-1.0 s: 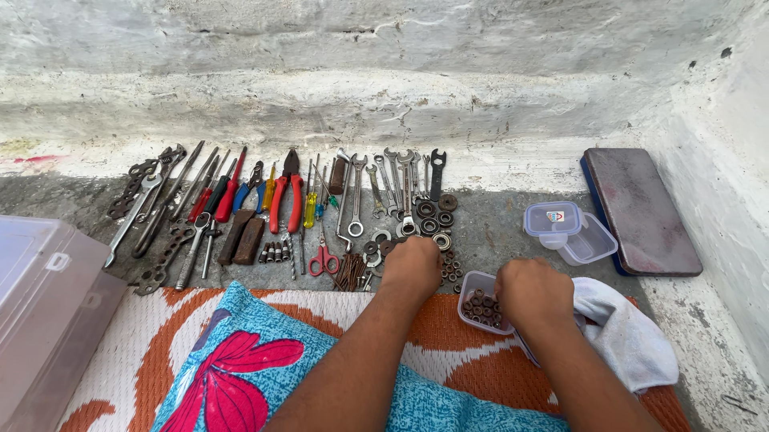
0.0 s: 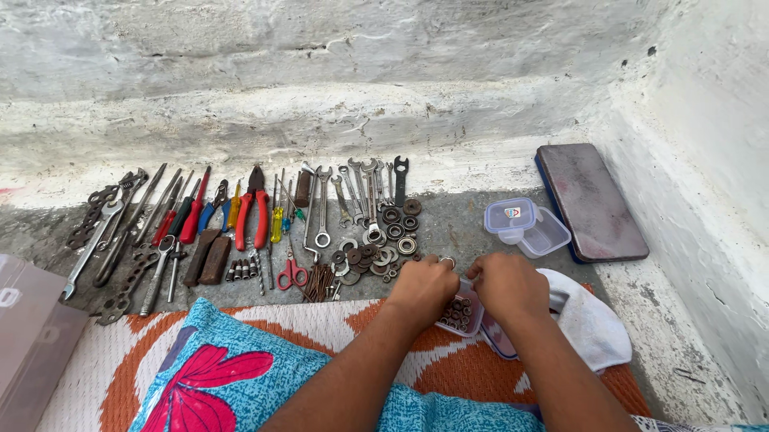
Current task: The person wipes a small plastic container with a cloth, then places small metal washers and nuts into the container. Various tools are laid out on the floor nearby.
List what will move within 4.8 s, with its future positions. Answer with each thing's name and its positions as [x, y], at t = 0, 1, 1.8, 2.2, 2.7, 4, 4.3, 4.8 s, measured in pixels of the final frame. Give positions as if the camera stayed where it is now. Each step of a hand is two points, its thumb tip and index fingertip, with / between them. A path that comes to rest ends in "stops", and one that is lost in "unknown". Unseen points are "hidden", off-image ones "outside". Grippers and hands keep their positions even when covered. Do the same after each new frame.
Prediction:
small clear plastic container of nuts: [460, 311] [448, 305] [445, 306] [447, 307] [449, 327] stops
left hand: [438, 293]/[442, 289] [420, 284]/[420, 281] [420, 287]/[419, 282] [426, 268]/[421, 267] [455, 292]/[451, 287] [415, 258]/[404, 257] [419, 291]/[418, 275] [417, 287]/[415, 273]
right hand: [482, 283]/[471, 277] [446, 292]/[452, 288] [458, 297]/[445, 288] [465, 292]/[451, 289] [493, 269]/[479, 258] [493, 335]/[498, 321] [482, 286]/[483, 286] [479, 273]/[476, 272]

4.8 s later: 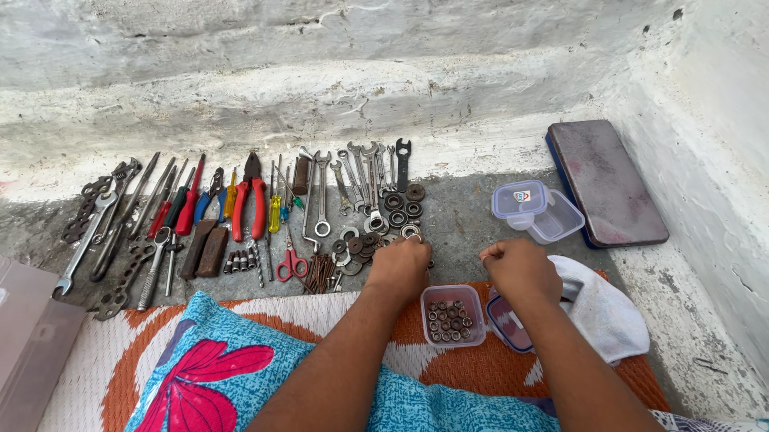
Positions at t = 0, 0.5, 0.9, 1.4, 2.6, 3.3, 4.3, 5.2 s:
left hand: [421, 276]/[420, 261] [419, 277]/[405, 269] [450, 305]/[452, 302] [448, 297]/[444, 301] [393, 263]/[403, 250] [397, 273]/[406, 255] [409, 305]/[425, 296] [418, 261]/[409, 247]
right hand: [486, 261]/[483, 260] [490, 266]/[487, 264] [489, 268]/[484, 266] [481, 272]/[478, 272] [475, 276]/[471, 275] [473, 282]/[468, 277] [486, 271]/[479, 267] [459, 284]/[467, 271]

